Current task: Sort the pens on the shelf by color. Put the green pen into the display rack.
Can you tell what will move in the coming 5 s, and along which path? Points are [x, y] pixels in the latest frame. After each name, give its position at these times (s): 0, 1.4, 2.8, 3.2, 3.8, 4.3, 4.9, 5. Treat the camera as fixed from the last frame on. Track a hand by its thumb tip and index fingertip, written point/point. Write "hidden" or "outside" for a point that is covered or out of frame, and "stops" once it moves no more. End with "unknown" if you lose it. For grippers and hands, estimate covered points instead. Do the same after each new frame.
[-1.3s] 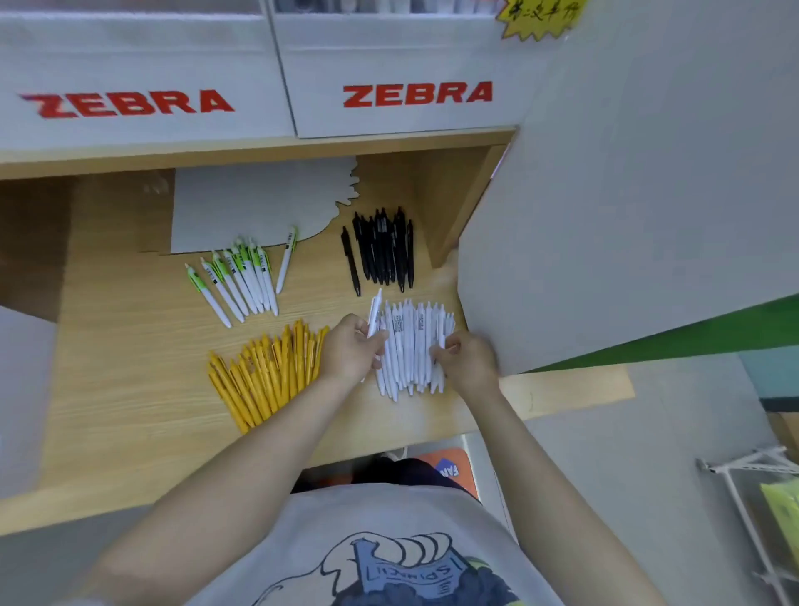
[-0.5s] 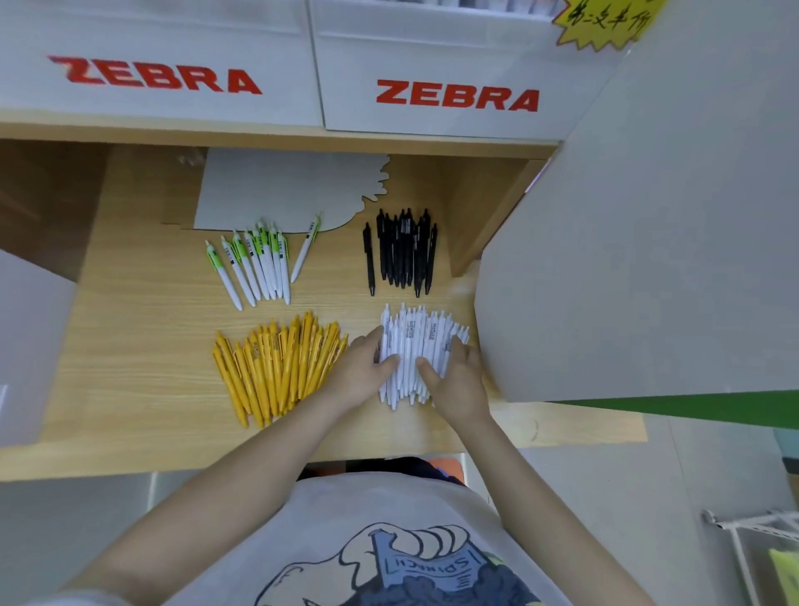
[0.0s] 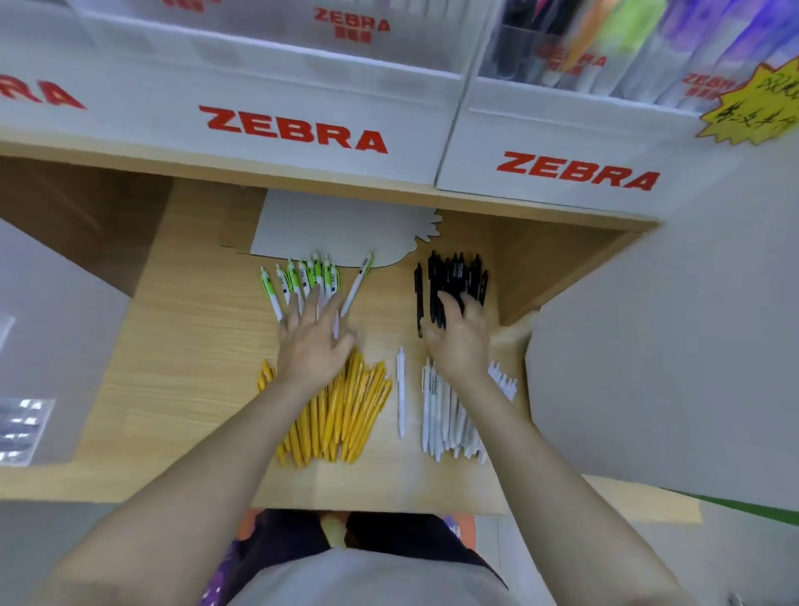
bunch of green and white pens: [306, 285] [294, 300] [258, 303] [227, 304] [196, 338] [174, 350] [165, 375] [153, 390]
left hand: [351, 324]/[338, 292] [280, 330]/[271, 314] [275, 300]/[277, 298] [249, 289]/[256, 291] [221, 324]/[227, 324] [194, 336]/[207, 332] [191, 372]/[201, 364] [185, 388]/[194, 378]
right hand: [427, 322]/[441, 296] [339, 321]/[344, 314] [275, 296]/[270, 300] [248, 296]/[235, 299] [246, 317]/[244, 322] [257, 311]/[272, 315] [190, 379]/[176, 385] [181, 395]/[172, 409]

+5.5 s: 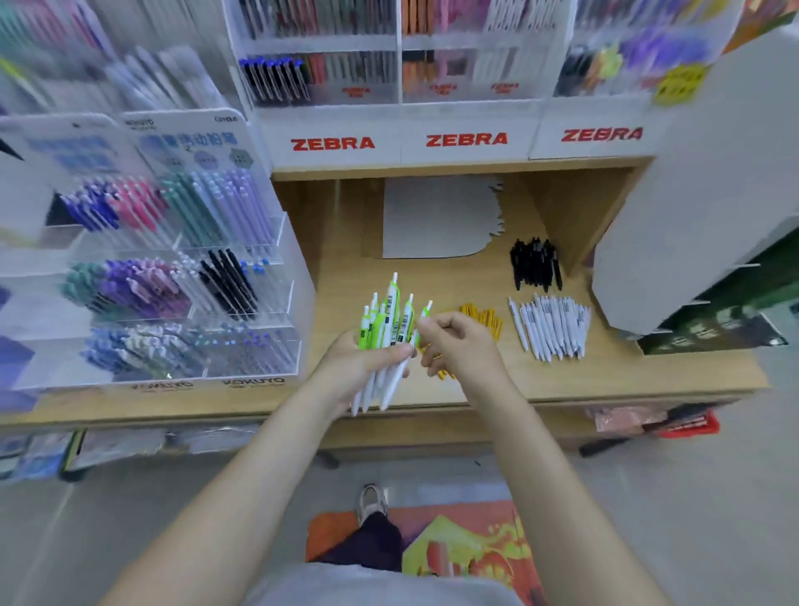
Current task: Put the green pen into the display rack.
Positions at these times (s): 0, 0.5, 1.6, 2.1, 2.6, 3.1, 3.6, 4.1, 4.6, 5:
bunch of green and white pens: [382, 345] [197, 352] outside [8, 245] outside outside outside outside outside outside
green and white pen: [413, 340] [291, 343] [4, 181] [27, 186] [28, 189] [17, 193] stops
green and white pen: hidden hidden hidden hidden hidden hidden outside [12, 185] [46, 193] [45, 191]
left hand: [409, 349]/[408, 346] [226, 332]/[225, 346] outside/[17, 241] [18, 229]/[36, 237] [9, 228]/[25, 234] outside/[13, 226] outside/[5, 218] outside outside/[5, 226] [0, 217]/[6, 224]
right hand: [420, 319]/[425, 333] [299, 311]/[299, 304] [25, 169]/[22, 159] [39, 178]/[43, 170] [40, 179]/[41, 173] [30, 185]/[36, 176] outside [23, 154]/[19, 154] [48, 162]/[59, 161] [46, 160]/[57, 161]

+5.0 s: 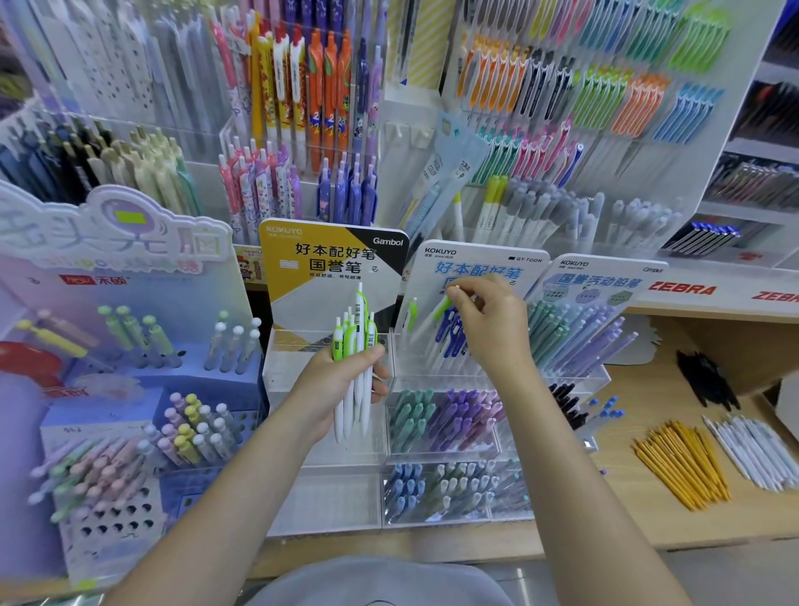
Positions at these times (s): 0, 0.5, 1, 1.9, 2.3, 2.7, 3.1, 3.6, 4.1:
bunch of green and white pens: [353, 362] [360, 361] [375, 364] [369, 373] [366, 367] [370, 366] [378, 363] [350, 370] [348, 373]
green and white pen: hidden hidden hidden hidden hidden hidden hidden [445, 307] [427, 322]
left hand: [381, 345]/[381, 353] [387, 344]/[387, 352] [402, 356]/[411, 355] [397, 357]/[401, 364] [389, 351]/[401, 349] [391, 349]/[407, 347] [401, 353]/[413, 348] [377, 349]/[385, 354] [373, 353]/[375, 360]
right hand: [454, 288]/[450, 286] [425, 305]/[432, 298] [423, 305]/[420, 309] [455, 295]/[455, 290] [447, 298]/[447, 297] [436, 302]/[442, 302] [439, 298]/[437, 304] [471, 287]/[466, 277] [439, 307]/[438, 293]

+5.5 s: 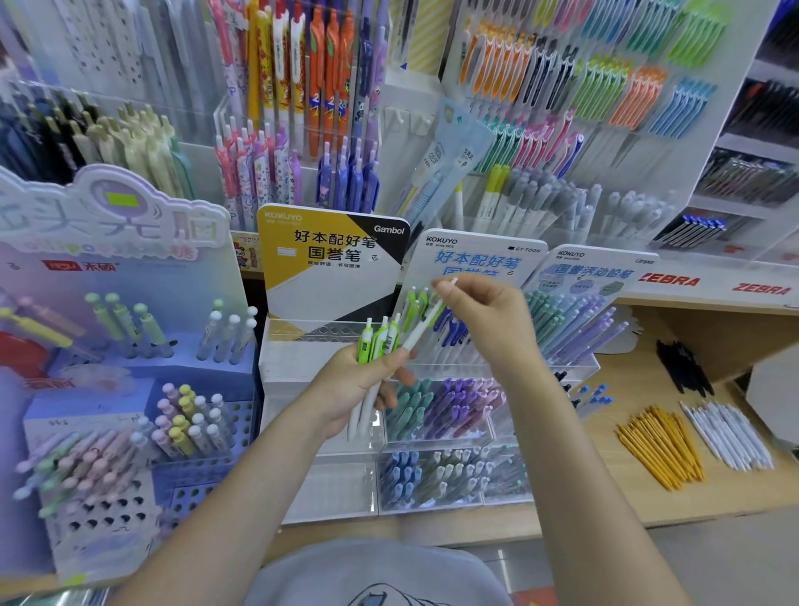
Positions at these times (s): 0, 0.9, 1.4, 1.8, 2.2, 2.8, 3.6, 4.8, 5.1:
bunch of green and white pens: [373, 369] [367, 358] [379, 351] [366, 357] [368, 357] [372, 353] [370, 366] [363, 332] [375, 335]
green and white pen: hidden hidden [402, 341] [442, 326] [441, 315] [431, 316] hidden hidden hidden
green and white pen: hidden hidden hidden hidden hidden [391, 326] [427, 327] [414, 317] hidden
green and white pen: hidden hidden hidden hidden hidden hidden hidden [374, 325] [402, 333]
left hand: [406, 350]/[410, 357] [387, 339]/[402, 341] [406, 341]/[416, 340] [392, 340]/[409, 336] [392, 346]/[406, 350] [397, 345]/[396, 354] [399, 339]/[408, 356] [376, 340]/[382, 355] [404, 349]/[405, 355]
right hand: [439, 284]/[435, 284] [421, 305]/[428, 303] [418, 303]/[415, 305] [468, 279]/[470, 278] [449, 292]/[451, 289] [433, 305]/[438, 301] [454, 288]/[451, 298] [413, 313]/[419, 312] [409, 307]/[413, 312]

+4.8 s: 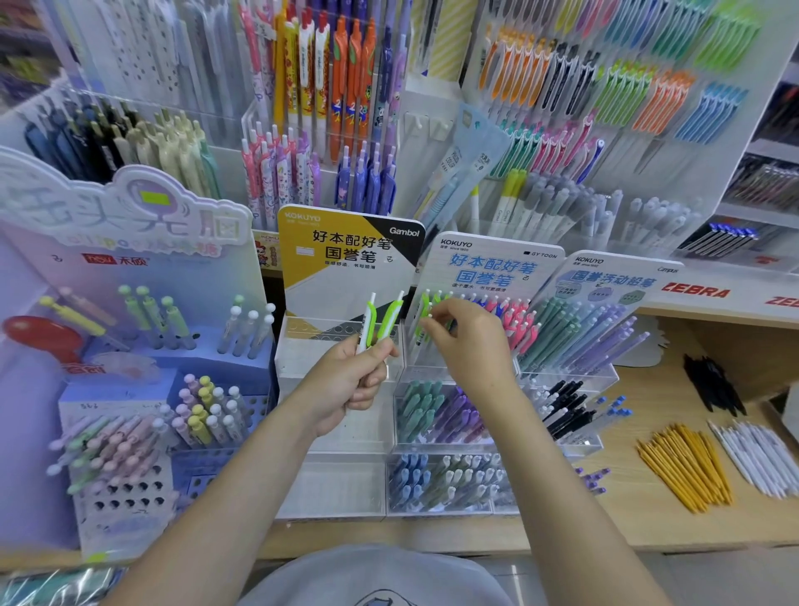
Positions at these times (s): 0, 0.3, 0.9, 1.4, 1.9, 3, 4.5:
green and white pen: [387, 325] [413, 334] [454, 325] [444, 328] [444, 326] hidden hidden
green and white pen: hidden hidden [389, 356] [389, 362] [394, 352] [459, 321] [453, 328]
left hand: [388, 340]/[393, 355] [415, 350]/[416, 356] [397, 346]/[408, 353] [398, 354]/[405, 356] [401, 350]/[395, 343] [437, 364]/[437, 293] [445, 350]/[435, 290]
right hand: [425, 315]/[432, 314] [421, 308]/[426, 314] [464, 306]/[465, 295] [452, 308]/[453, 297] [449, 307]/[450, 309] [467, 311]/[467, 299] [473, 313]/[471, 310]

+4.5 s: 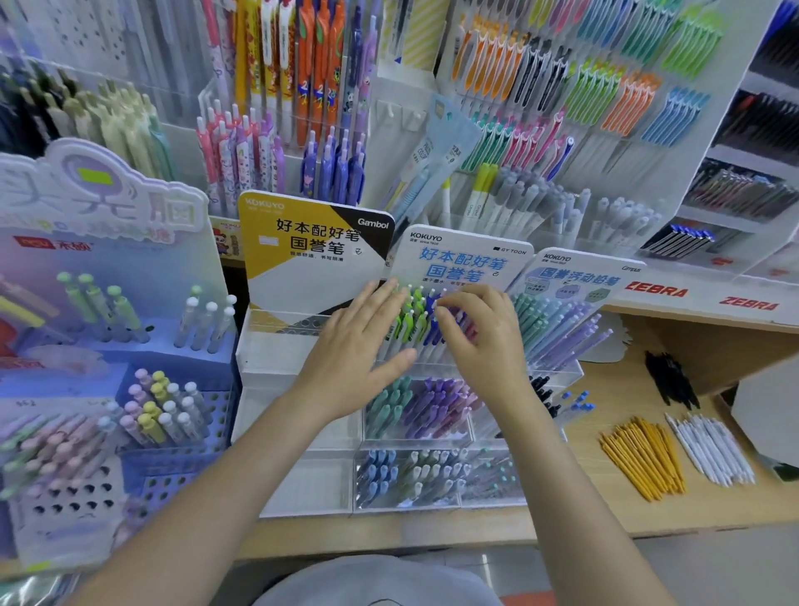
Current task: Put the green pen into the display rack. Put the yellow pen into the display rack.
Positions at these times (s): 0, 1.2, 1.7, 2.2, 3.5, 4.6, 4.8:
bunch of yellow pens: [642, 459] [643, 454] [641, 453] [635, 451] [688, 434] [675, 428] [682, 438]
few yellow pens: hidden hidden hidden hidden hidden [701, 432] [714, 441]
left hand: [413, 345]/[404, 284] [635, 453]/[605, 449] [641, 448]/[620, 446] [630, 443]/[628, 444] [693, 421]/[686, 428] [705, 423]/[670, 421] [711, 436]/[679, 432]
right hand: [442, 308]/[440, 306] [665, 453]/[674, 446] [651, 448]/[660, 447] [647, 445]/[652, 444] [693, 428]/[687, 424] [687, 420]/[683, 425] [693, 429]/[693, 435]

